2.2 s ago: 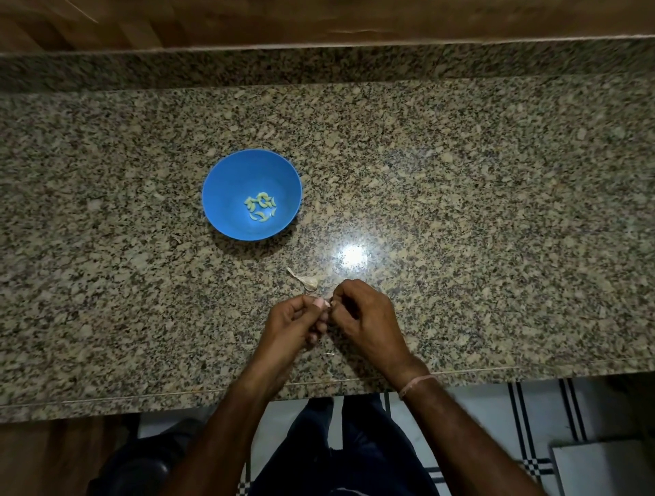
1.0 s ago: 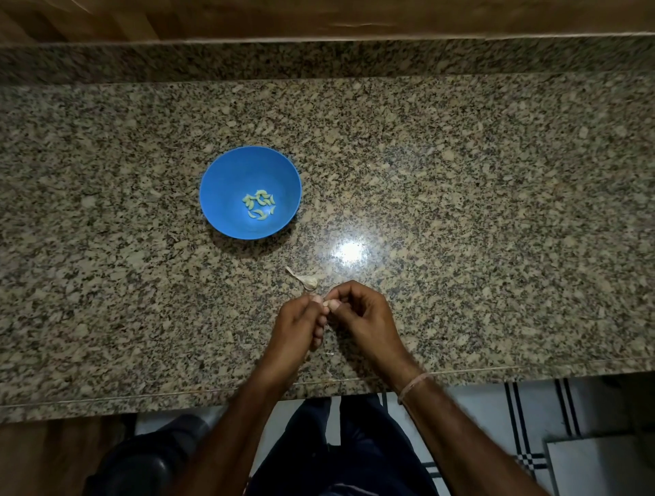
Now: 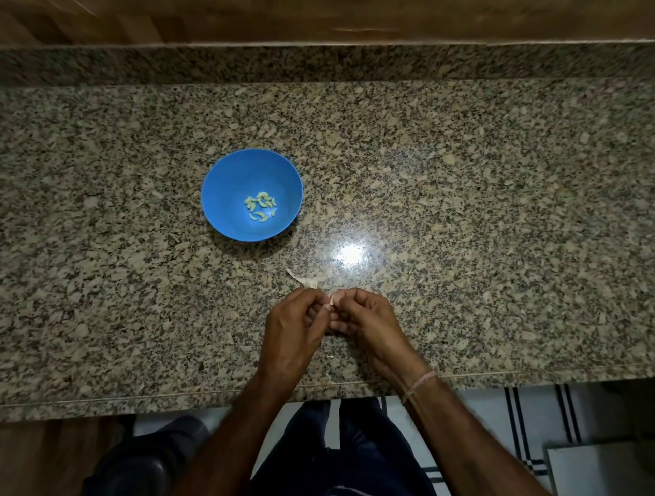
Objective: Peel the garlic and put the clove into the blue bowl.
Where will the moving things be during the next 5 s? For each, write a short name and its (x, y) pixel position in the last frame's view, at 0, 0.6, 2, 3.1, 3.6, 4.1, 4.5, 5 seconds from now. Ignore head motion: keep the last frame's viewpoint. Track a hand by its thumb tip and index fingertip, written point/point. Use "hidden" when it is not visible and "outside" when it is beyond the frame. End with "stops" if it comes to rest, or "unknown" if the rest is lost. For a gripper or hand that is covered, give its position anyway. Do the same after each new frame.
left hand: (324, 306)/(325, 302) (322, 299)/(326, 297) (321, 302)/(330, 311) (324, 300)/(328, 298) (313, 302)/(323, 303) (319, 295)/(326, 298) stops

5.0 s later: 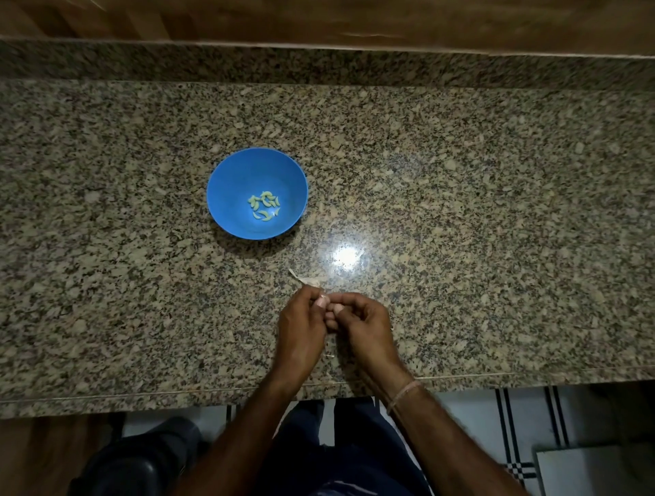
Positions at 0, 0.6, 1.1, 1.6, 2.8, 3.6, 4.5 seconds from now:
small garlic clove: (326, 301) (306, 300) (313, 304) (333, 310) (330, 303) (334, 309) (329, 301)
left hand: (319, 297)/(325, 301) (294, 307)/(304, 302) (313, 302)/(313, 308) (327, 312)/(337, 307) (324, 291)/(332, 311) (328, 301)/(326, 307) (322, 292)/(337, 302)
right hand: (337, 308)/(328, 300) (330, 307)/(327, 300) (341, 309)/(338, 305) (339, 312)/(335, 309) (337, 305)/(332, 301) (334, 309)/(336, 320) (335, 299)/(333, 303)

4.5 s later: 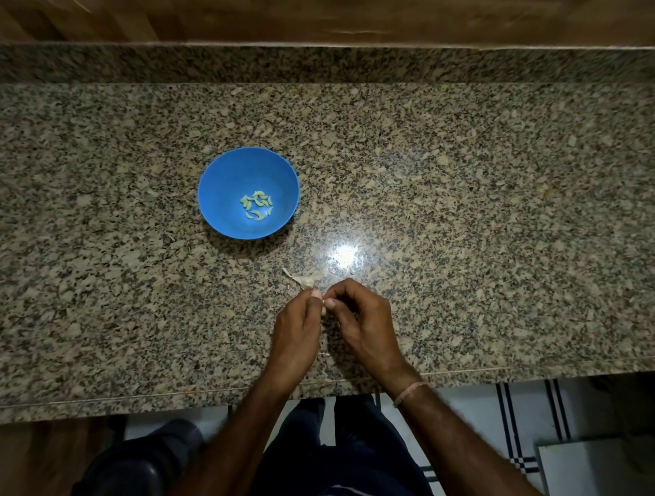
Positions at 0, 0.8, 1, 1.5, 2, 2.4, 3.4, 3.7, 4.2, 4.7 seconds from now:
small garlic clove: (322, 300) (323, 293) (323, 293) (327, 293) (323, 292) (326, 294) (335, 291) (335, 293) (335, 295) (263, 298)
left hand: (315, 290)/(331, 300) (323, 283)/(331, 302) (321, 291)/(336, 304) (325, 292)/(328, 291) (322, 291)/(330, 295) (322, 288)/(326, 289) (327, 292)/(328, 289) (329, 293)/(329, 293) (336, 298)/(341, 289) (260, 302)/(257, 303)
right hand: (329, 297)/(327, 302) (330, 295)/(328, 291) (329, 292)/(330, 290) (329, 292)/(331, 293) (323, 298)/(330, 303) (336, 293)/(327, 282) (338, 292)/(338, 289) (336, 294)/(334, 290) (342, 294)/(338, 291) (334, 300)/(331, 295)

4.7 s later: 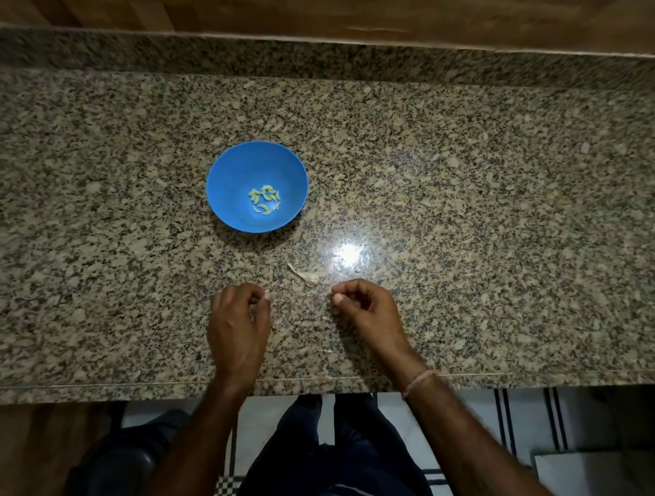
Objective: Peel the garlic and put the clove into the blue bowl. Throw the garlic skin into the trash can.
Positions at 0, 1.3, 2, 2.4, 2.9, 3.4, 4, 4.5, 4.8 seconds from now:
garlic skin scraps: (333, 294) (339, 296) (332, 311) (322, 311) (251, 381) outside outside outside hidden
left hand: (264, 296)/(261, 297) (323, 303)/(336, 298) (321, 312)/(331, 315) (318, 312)/(325, 317) (235, 383)/(240, 388) outside outside outside outside
right hand: (339, 297)/(335, 293) (394, 306)/(393, 288) (351, 285)/(345, 246) (348, 272)/(343, 271) (259, 370)/(259, 389) outside outside (112, 484)/(126, 480) outside

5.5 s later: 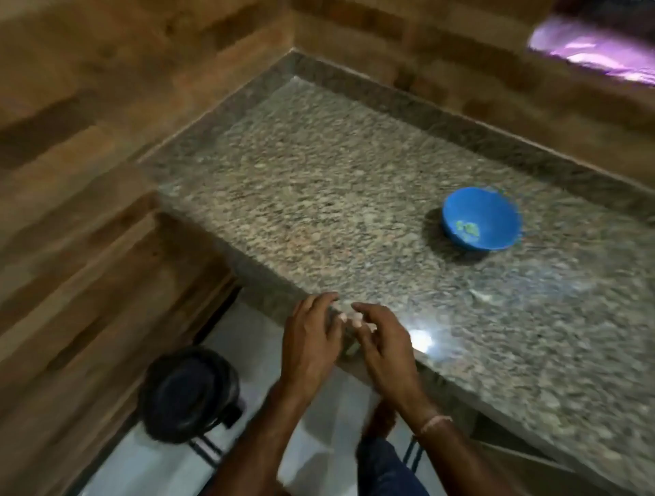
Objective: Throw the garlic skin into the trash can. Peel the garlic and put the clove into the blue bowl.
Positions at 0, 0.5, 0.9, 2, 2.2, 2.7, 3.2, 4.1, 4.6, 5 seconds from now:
garlic bulb piece with stem: (484, 298) (484, 298) (484, 298) (520, 284) (529, 291) (536, 297) (533, 296) (526, 307) (519, 309) (515, 314)
left hand: (337, 315)/(336, 296) (443, 297)/(451, 287) (469, 259)/(476, 260) (512, 278)/(514, 280) (522, 287)/(521, 284) (532, 291)/(528, 290) (529, 292)/(532, 290) (515, 307)/(533, 299) (509, 307)/(517, 304) (504, 312)/(512, 309)
right hand: (360, 319)/(352, 306) (515, 301)/(509, 288) (498, 311)/(501, 286) (528, 291)/(528, 278) (533, 294)/(533, 284) (543, 299)/(540, 291) (539, 300)/(538, 294) (531, 306)/(524, 306) (525, 309)/(516, 313) (522, 312)/(514, 315)

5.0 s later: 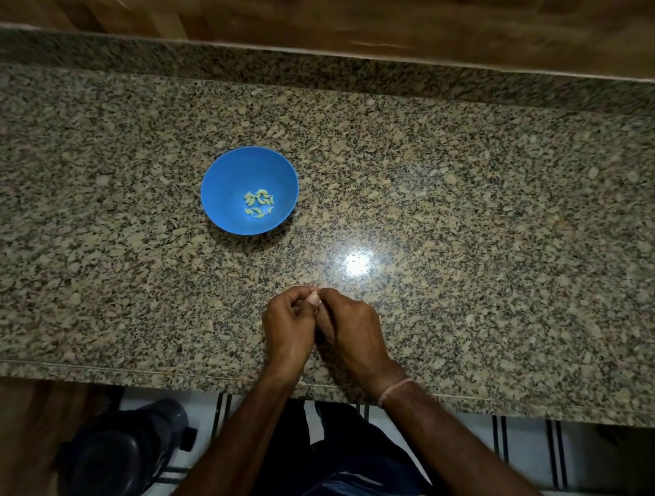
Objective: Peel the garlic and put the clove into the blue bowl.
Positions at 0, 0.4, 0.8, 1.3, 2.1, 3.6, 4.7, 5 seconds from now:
garlic bulb piece with stem: (316, 297) (317, 299) (318, 300) (317, 301) (317, 307) hidden (306, 276) (306, 276)
small garlic clove: hidden hidden hidden hidden hidden (312, 283) (332, 320) (334, 319)
left hand: (310, 294)/(317, 288) (310, 297)/(317, 293) (311, 297)/(319, 292) (311, 300)/(319, 295) (309, 305)/(320, 297) (310, 277)/(306, 278) (330, 317)/(330, 320) (328, 326)/(329, 325)
right hand: (315, 298)/(317, 297) (314, 303)/(316, 299) (315, 304)/(316, 298) (315, 305)/(317, 299) (317, 305)/(320, 311) (313, 282)/(313, 290) (335, 323)/(335, 321) (335, 319)/(331, 315)

